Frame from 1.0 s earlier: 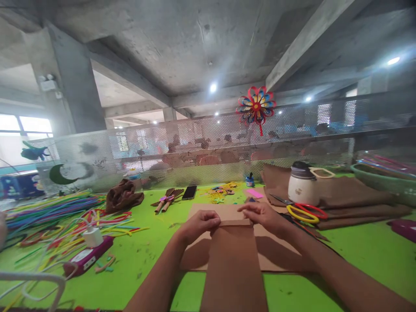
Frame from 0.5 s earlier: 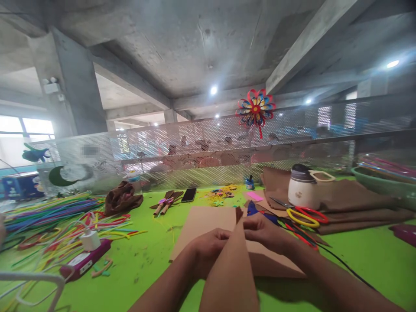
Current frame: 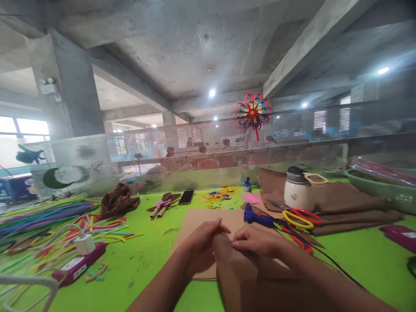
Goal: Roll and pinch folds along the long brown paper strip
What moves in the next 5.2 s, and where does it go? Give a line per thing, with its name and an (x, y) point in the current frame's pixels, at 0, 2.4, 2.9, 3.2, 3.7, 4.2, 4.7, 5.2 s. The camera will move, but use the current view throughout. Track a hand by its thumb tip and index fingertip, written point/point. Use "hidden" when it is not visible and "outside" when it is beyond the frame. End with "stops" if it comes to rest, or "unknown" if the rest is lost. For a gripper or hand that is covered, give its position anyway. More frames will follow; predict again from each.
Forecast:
long brown paper strip: (235, 277) hidden (227, 280) (224, 277) (230, 278) outside outside outside

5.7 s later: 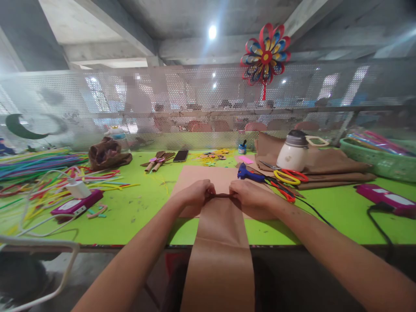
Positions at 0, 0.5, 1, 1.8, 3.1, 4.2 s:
long brown paper strip: (221, 250) (224, 251) (220, 248) (228, 242) (232, 240) (232, 238)
left hand: (205, 199)/(213, 198) (205, 198)/(212, 198) (204, 198)/(211, 200) (218, 189)/(208, 198) (217, 196)/(216, 199) (215, 188)/(210, 198)
right hand: (235, 199)/(235, 200) (239, 199)/(239, 202) (238, 199)/(237, 201) (226, 194)/(229, 197) (228, 190)/(230, 194) (235, 186)/(237, 189)

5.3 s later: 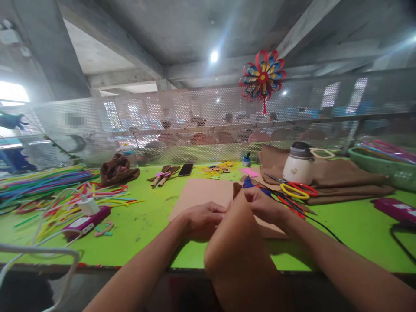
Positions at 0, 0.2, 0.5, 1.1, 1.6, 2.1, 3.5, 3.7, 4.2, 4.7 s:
long brown paper strip: (240, 256) (252, 258) (251, 259) (245, 279) (244, 276) (240, 274) (239, 275) (238, 275) (238, 270) (235, 267)
left hand: (229, 220)/(229, 224) (229, 219)/(233, 221) (221, 199)/(228, 209) (229, 220)/(229, 223) (222, 217)/(224, 218) (227, 216)/(226, 217) (218, 221)/(226, 223) (223, 220)/(225, 223) (226, 205)/(217, 217) (226, 209)/(222, 217)
right hand: (237, 211)/(235, 209) (236, 208)/(233, 210) (247, 226)/(247, 230) (237, 219)/(234, 222) (233, 217)/(231, 219) (233, 215)/(233, 217) (249, 220)/(248, 223) (246, 221)/(249, 223) (239, 214)/(241, 219) (242, 210)/(234, 203)

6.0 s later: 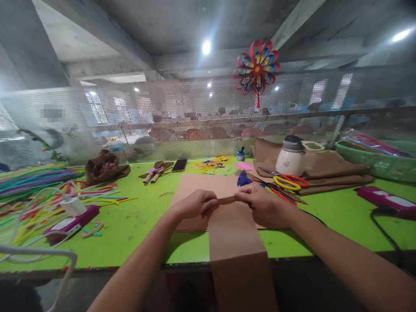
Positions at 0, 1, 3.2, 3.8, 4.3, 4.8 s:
long brown paper strip: (237, 255) (237, 260) (230, 219) (231, 262) (237, 265) (241, 262)

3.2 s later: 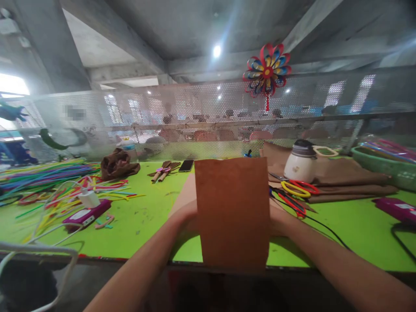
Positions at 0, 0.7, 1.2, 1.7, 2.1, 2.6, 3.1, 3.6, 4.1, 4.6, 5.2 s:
long brown paper strip: (233, 221) (233, 265) (238, 269) (242, 265) (233, 265) (259, 243) (240, 244) (227, 260) (229, 258) (229, 255) (236, 257)
right hand: (234, 209)/(234, 215) (232, 211)/(236, 215) (244, 216)/(240, 217) (246, 218)/(244, 217) (234, 214)/(237, 214) (246, 221)/(240, 218) (242, 216)/(240, 220) (233, 211)/(234, 215) (233, 206)/(231, 208) (236, 206)/(239, 212) (235, 210)/(234, 213)

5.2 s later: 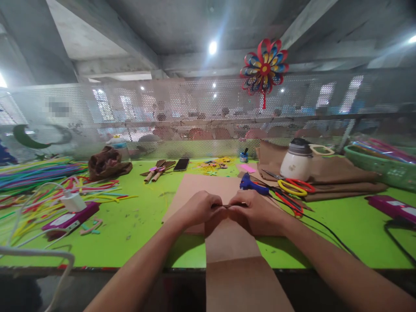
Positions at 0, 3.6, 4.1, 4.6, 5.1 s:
long brown paper strip: (235, 261) outside (235, 266) stops
left hand: (224, 209)/(219, 213) (248, 247)/(256, 261) (223, 218)/(222, 213) (225, 215)/(225, 217) (223, 215)/(224, 218)

